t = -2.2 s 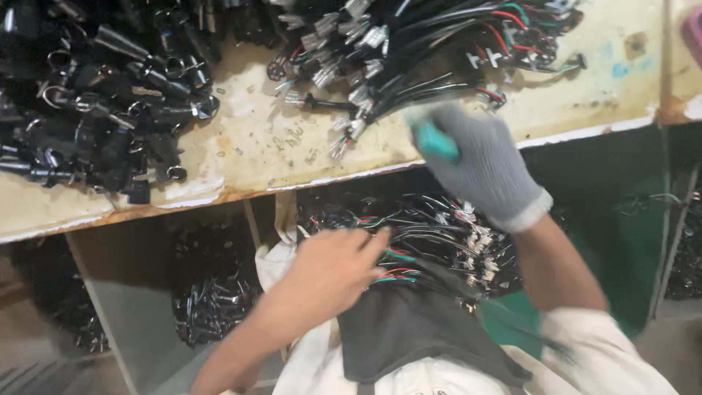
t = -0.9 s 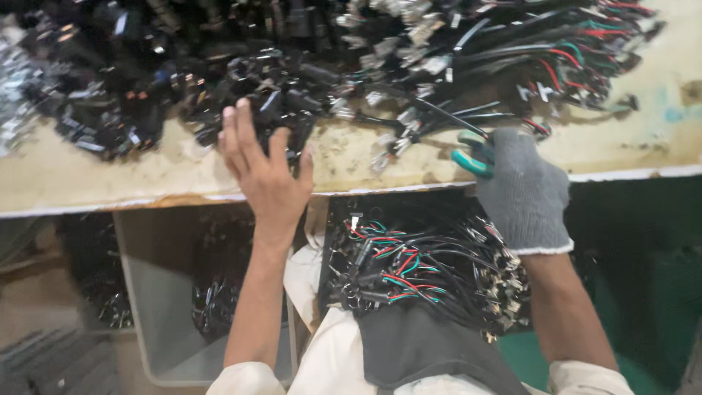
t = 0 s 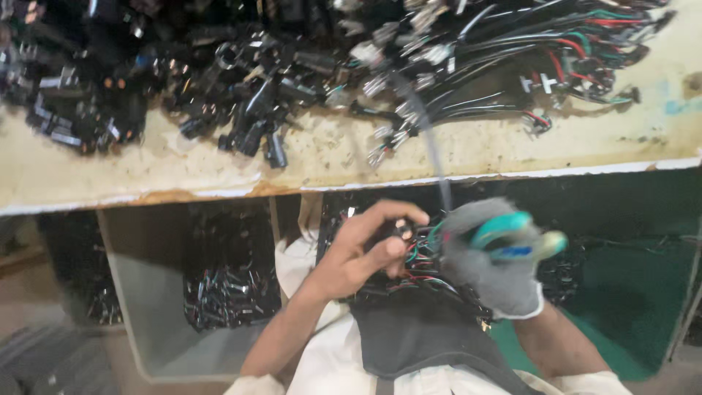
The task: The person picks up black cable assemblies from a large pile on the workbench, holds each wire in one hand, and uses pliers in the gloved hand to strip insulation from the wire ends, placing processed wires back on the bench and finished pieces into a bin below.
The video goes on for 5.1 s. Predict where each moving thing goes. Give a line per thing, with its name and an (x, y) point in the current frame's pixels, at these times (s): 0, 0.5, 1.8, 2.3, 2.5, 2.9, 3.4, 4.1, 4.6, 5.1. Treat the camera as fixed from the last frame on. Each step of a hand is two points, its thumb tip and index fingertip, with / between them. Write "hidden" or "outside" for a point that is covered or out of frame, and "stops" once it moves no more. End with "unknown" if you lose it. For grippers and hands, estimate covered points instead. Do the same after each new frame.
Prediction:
teal-handled pliers: (513, 239) (526, 222) (518, 166) (504, 160) (572, 175) (428, 296) (467, 250) (494, 120) (469, 191) (448, 280)
black cable with colored leads: (428, 137) (380, 130) hidden hidden hidden hidden hidden hidden hidden hidden
black cable with colored leads: hidden hidden (450, 129) (437, 131) (444, 134) (351, 182) (361, 159) (445, 272) hidden hidden
black ignition switch barrel: hidden hidden (293, 110) (335, 126) (336, 168) (389, 232) (399, 224) hidden hidden hidden
black cable with colored leads: hidden hidden hidden hidden hidden (440, 117) (440, 117) (432, 118) (410, 126) (435, 150)
black ignition switch barrel: hidden hidden hidden hidden hidden hidden hidden hidden (311, 148) (403, 221)
left hand: (408, 247)/(416, 219) (410, 247)/(411, 213) (304, 103)/(293, 86) (348, 141)/(351, 118) (339, 180)/(343, 144) (391, 227)/(409, 215) (400, 222)/(416, 221) (383, 298)/(405, 243) (340, 172)/(316, 145) (412, 226)/(422, 209)
right hand: (453, 242)/(469, 226) (473, 226)/(482, 221) (511, 160)/(523, 145) (498, 162)/(518, 150) (512, 183)/(520, 175) (439, 282)/(429, 257) (466, 227)/(466, 229) (505, 142)/(507, 115) (487, 180)/(489, 163) (451, 228)/(450, 225)

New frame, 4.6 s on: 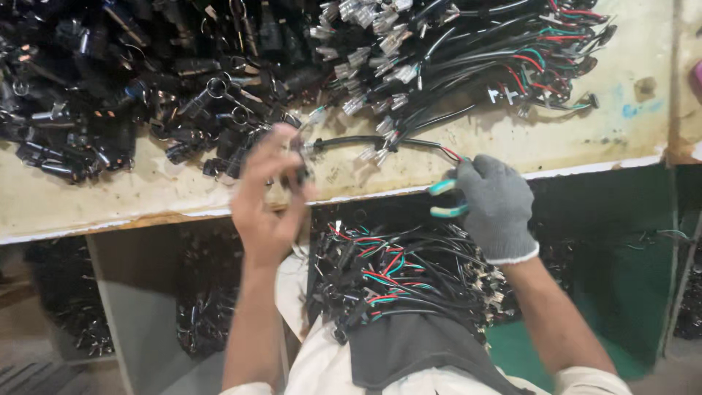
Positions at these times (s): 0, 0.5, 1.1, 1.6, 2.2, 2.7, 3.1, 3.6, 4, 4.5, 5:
teal-handled pliers: (450, 199) (434, 286) (443, 316) (538, 217) (486, 27) (403, 72) (506, 168) (674, 149) (488, 190) (463, 188) (412, 187)
black cable with colored leads: (389, 140) (413, 162) (394, 166) (401, 172) (426, 311) hidden hidden hidden hidden hidden hidden
black ignition switch barrel: (294, 167) (387, 231) (385, 248) (379, 246) hidden hidden hidden hidden hidden hidden hidden
bundle of black cables: (461, 55) (461, 55) (461, 55) (461, 55) (448, 51) (427, 76) (433, 90) stops
black cable with colored leads: hidden hidden hidden hidden hidden hidden hidden (421, 189) (419, 204) (400, 191) (380, 202)
black ignition switch barrel: hidden hidden hidden hidden hidden hidden (260, 162) (254, 169) (246, 179) (254, 185) (323, 172)
left hand: (324, 188)/(299, 163) (395, 235)/(404, 218) (395, 244)/(408, 238) (384, 252)/(394, 240) (345, 241)/(332, 201) (275, 141)/(213, 108) (278, 164)/(244, 148) (270, 168)/(242, 162) (259, 172)/(244, 168) (269, 179)/(244, 174) (349, 178)/(331, 158)
right hand: (466, 187)/(466, 172) (434, 235)/(433, 233) (426, 284)/(419, 274) (473, 231)/(482, 209) (494, 46)/(502, 18) (405, 73)/(423, 60) (491, 144)/(517, 124) outside/(690, 122) (499, 191)/(497, 165) (463, 189)/(477, 160) (429, 191)/(434, 177)

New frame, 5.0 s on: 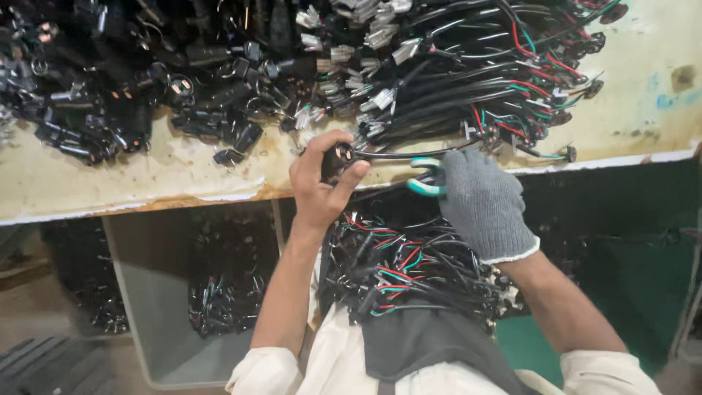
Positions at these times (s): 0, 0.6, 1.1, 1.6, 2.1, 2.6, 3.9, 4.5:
teal-handled pliers: (428, 177) (495, 213) (505, 239) (537, 174) (478, 146) (478, 184) (451, 233) (527, 176)
black cable with colored leads: (395, 191) (424, 106) (332, 266) (351, 263) (437, 316) hidden hidden hidden
black ignition switch barrel: (338, 159) (357, 225) (369, 236) hidden hidden hidden hidden hidden
black cable with colored leads: (411, 155) (411, 155) (411, 155) (411, 155) (402, 157) (407, 171) (336, 182) (454, 268)
black ignition switch barrel: hidden (308, 155) (308, 155) (308, 155) (311, 160) (341, 206) (385, 236) hidden
left hand: (364, 165)/(346, 145) (364, 238)/(371, 208) (396, 245)/(395, 218) (408, 279)/(419, 231) (329, 164)/(297, 133) (356, 216)/(343, 186) (406, 245)/(399, 220) (404, 278)/(427, 230)
right hand: (445, 180)/(451, 167) (434, 221)/(431, 217) (443, 230)/(449, 219) (494, 197)/(499, 193) (470, 148)/(486, 117) (492, 199)/(492, 167) (422, 234)/(430, 223) (472, 156)/(501, 137)

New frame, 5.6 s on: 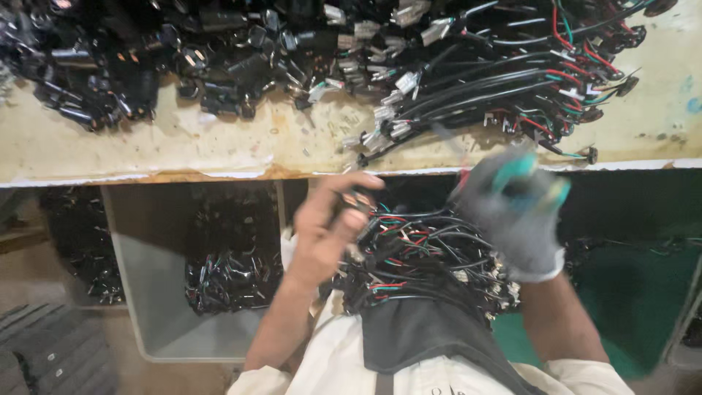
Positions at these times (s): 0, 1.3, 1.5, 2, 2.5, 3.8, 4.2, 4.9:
teal-handled pliers: (526, 187) (499, 123) (562, 125) (461, 177) (673, 138) (434, 91) (483, 159) (458, 164)
black cable with colored leads: (450, 143) (516, 304) (470, 300) hidden hidden hidden hidden hidden
black ignition switch barrel: (351, 206) (392, 270) (399, 279) (401, 289) hidden hidden hidden hidden
black cable with colored leads: hidden hidden hidden (441, 122) (504, 125) (453, 233) (478, 295) hidden
black ignition switch barrel: hidden hidden hidden hidden (407, 209) (499, 328) hidden hidden
left hand: (353, 211)/(361, 180) (450, 295)/(468, 237) (410, 273)/(415, 237) (325, 57)/(316, 37) (415, 214)/(427, 193) (474, 329)/(517, 262) (374, 247)/(382, 234) (280, 120)/(270, 116)
right hand: (474, 183)/(479, 184) (473, 128)/(484, 97) (548, 141)/(577, 128) (472, 177)/(485, 162) (490, 167)/(499, 164) (431, 105)/(445, 79) (487, 160)/(504, 139) (462, 167)/(477, 134)

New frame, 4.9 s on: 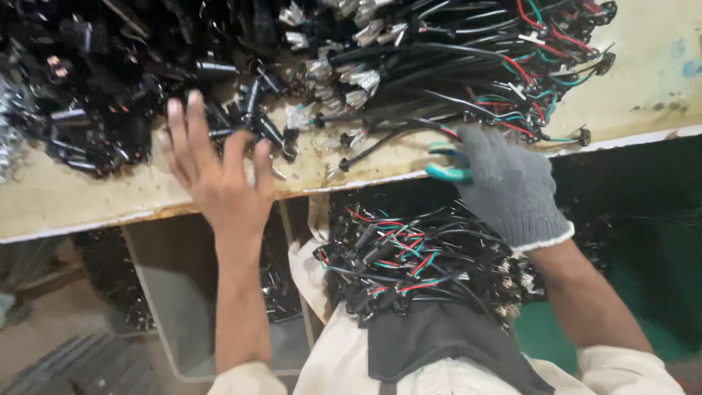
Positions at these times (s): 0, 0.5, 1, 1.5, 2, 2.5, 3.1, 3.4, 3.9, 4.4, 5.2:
teal-handled pliers: (448, 162) (511, 131) (482, 199) (403, 279) (466, 270) (634, 231) (576, 125) (498, 164) (475, 149) (589, 172) (461, 248)
black cable with colored leads: (395, 123) (404, 100) (354, 134) (326, 179) (337, 175) (325, 186) (463, 283) hidden hidden hidden hidden
black ignition switch barrel: hidden (335, 139) (365, 208) (384, 230) (398, 237) (380, 249) hidden hidden hidden hidden hidden
black cable with colored leads: hidden hidden hidden hidden hidden hidden hidden (454, 106) (449, 106) (454, 113) (410, 151)
black ignition switch barrel: hidden hidden hidden hidden hidden hidden hidden hidden (250, 88) (351, 178) (405, 238)
left hand: (266, 143)/(257, 141) (341, 144)/(325, 124) (375, 218)/(377, 189) (378, 215)/(404, 218) (384, 214)/(415, 217) (364, 226)/(398, 238) (397, 266)/(391, 228) (335, 203)/(317, 162) (264, 98)/(245, 84) (345, 196)/(359, 160) (422, 255)/(422, 214)
right hand: (453, 165)/(462, 131) (462, 141)/(468, 121) (444, 198)/(447, 178) (419, 260)/(394, 234) (426, 243)/(429, 240) (520, 214)/(515, 234) (515, 123)/(524, 112) (493, 148)/(496, 134) (485, 158)/(496, 133) (497, 182)/(515, 171) (442, 232)/(450, 215)

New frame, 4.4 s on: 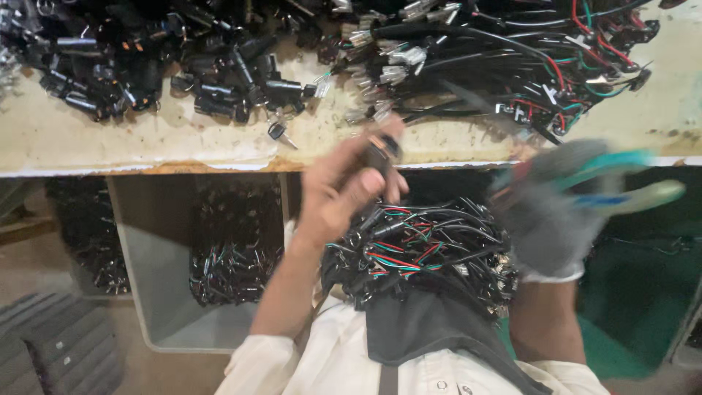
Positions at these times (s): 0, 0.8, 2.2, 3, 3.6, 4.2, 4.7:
teal-handled pliers: (609, 184) (470, 244) (529, 123) (497, 135) (653, 228) (567, 3) (456, 168)
black cable with colored leads: (483, 110) (431, 141) (459, 290) hidden hidden hidden hidden
black ignition switch barrel: (376, 157) (416, 227) hidden hidden hidden hidden hidden
black cable with colored leads: (477, 35) (477, 35) (479, 40) (424, 115) (373, 147) (487, 279) hidden
black ignition switch barrel: hidden hidden hidden (418, 203) (401, 216) (388, 264) hidden
left hand: (369, 174)/(385, 141) (430, 245)/(437, 205) (303, 134)/(303, 97) (421, 208)/(437, 187) (421, 226)/(426, 201) (389, 267)/(407, 220) (310, 4)/outside
right hand: (515, 184)/(534, 175) (452, 226)/(464, 209) (523, 114)/(554, 91) (463, 157)/(474, 156) (533, 202)/(518, 217) (562, 20)/outside (464, 167)/(475, 141)

